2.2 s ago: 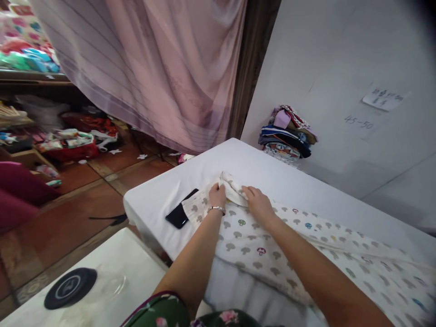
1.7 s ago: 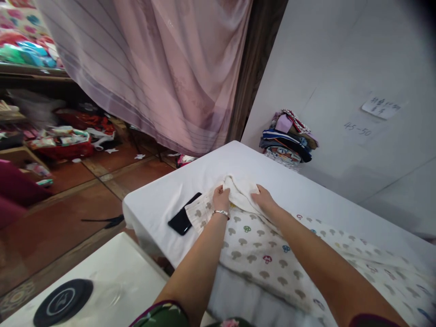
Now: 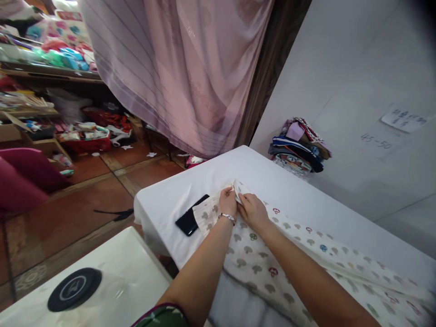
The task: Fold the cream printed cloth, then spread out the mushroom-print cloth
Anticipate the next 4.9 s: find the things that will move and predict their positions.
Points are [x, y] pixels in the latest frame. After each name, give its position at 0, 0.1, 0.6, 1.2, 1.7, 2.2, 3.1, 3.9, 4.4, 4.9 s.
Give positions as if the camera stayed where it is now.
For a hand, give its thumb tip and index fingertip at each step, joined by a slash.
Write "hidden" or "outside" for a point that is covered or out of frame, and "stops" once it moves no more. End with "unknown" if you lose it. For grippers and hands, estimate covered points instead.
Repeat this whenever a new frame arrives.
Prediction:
cream mushroom-print cloth: [322, 271] [322, 271] [327, 274] [354, 296] [360, 294] [347, 284] [354, 289] [351, 285] [346, 288] [342, 293]
left hand: [235, 191]/[232, 188] [235, 190]/[232, 187] [239, 197]/[241, 184] [242, 190]/[243, 187] [240, 191]/[241, 187] [240, 189]/[241, 185] [237, 190]/[239, 188] [241, 184]/[243, 185] [236, 194]/[238, 196] [234, 209]/[236, 209]
right hand: [240, 204]/[237, 195] [241, 203]/[237, 195] [246, 197]/[240, 193] [279, 223]/[275, 209] [309, 251]/[300, 244] [300, 254]/[295, 254] [301, 240]/[296, 238] [307, 239]/[301, 235] [305, 245]/[298, 238] [296, 252]/[287, 242]

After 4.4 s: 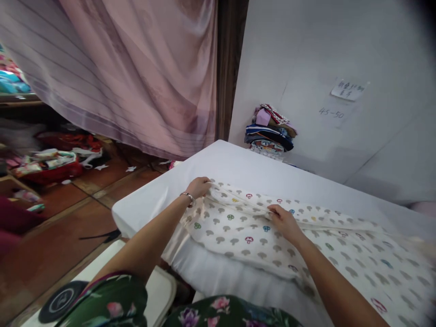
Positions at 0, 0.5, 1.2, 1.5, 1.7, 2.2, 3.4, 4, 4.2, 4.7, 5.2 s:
cream mushroom-print cloth: [301, 236] [300, 242] [301, 243] [300, 242] [299, 243] [298, 240] [287, 214] [282, 210] stops
left hand: [208, 186]/[211, 187] [209, 199]/[212, 199] [235, 217]/[231, 216] [237, 215]/[232, 215] [236, 214]/[232, 214] [216, 211]/[216, 211] [228, 156]/[226, 156] [215, 163]/[213, 165] [214, 168]/[211, 170] [211, 169]/[204, 175] [200, 182]/[197, 180]
right hand: [272, 214]/[267, 210] [267, 222]/[260, 215] [266, 223]/[259, 222] [263, 223]/[257, 218] [260, 222]/[255, 219] [261, 222]/[257, 223] [261, 167]/[259, 168] [253, 171]/[253, 169] [245, 180]/[245, 176] [229, 192]/[231, 184] [219, 201]/[222, 190]

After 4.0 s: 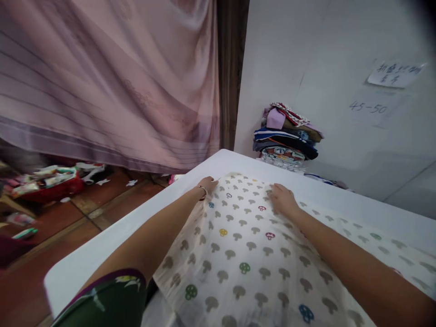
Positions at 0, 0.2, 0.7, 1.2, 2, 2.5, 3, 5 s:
cream mushroom-print cloth: [327, 268] [329, 270] [330, 282] [335, 289] [363, 322] [369, 319] outside [379, 318]
left hand: [216, 183]/[214, 186] [216, 190]/[212, 193] [210, 194]/[202, 202] [194, 216]/[190, 212] [190, 234]/[182, 224] [181, 221]/[173, 221] [207, 224]/[205, 220] outside
right hand: [270, 194]/[270, 189] [259, 210]/[259, 201] [236, 233]/[239, 216] [220, 255]/[225, 229] outside outside unknown

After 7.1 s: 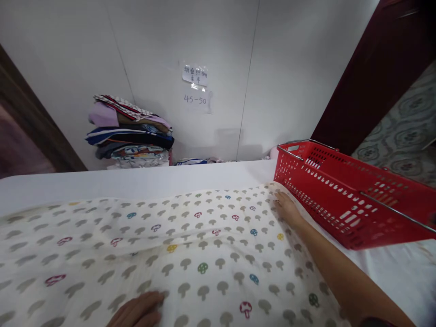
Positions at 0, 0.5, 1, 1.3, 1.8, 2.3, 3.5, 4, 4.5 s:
cream mushroom-print cloth: [169, 254] [171, 259] [179, 264] [179, 261] [184, 257] [186, 257] [186, 244] [186, 243] [171, 249]
right hand: [276, 200]/[274, 194] [285, 215]/[284, 207] [291, 224]/[287, 216] [243, 204]/[240, 204] [214, 195]/[213, 196] [213, 194]/[214, 196] [216, 183]/[217, 185] [215, 182]/[218, 181] [229, 275]/[223, 276]

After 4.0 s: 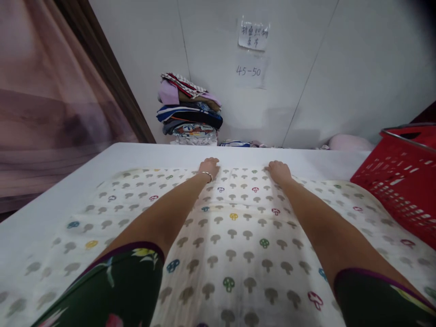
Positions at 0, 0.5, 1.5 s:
cream mushroom-print cloth: [234, 221] [234, 232] [231, 267]
left hand: [218, 166]/[218, 162] [176, 274]/[183, 265] outside
right hand: [267, 167]/[269, 166] [302, 283]/[289, 278] outside

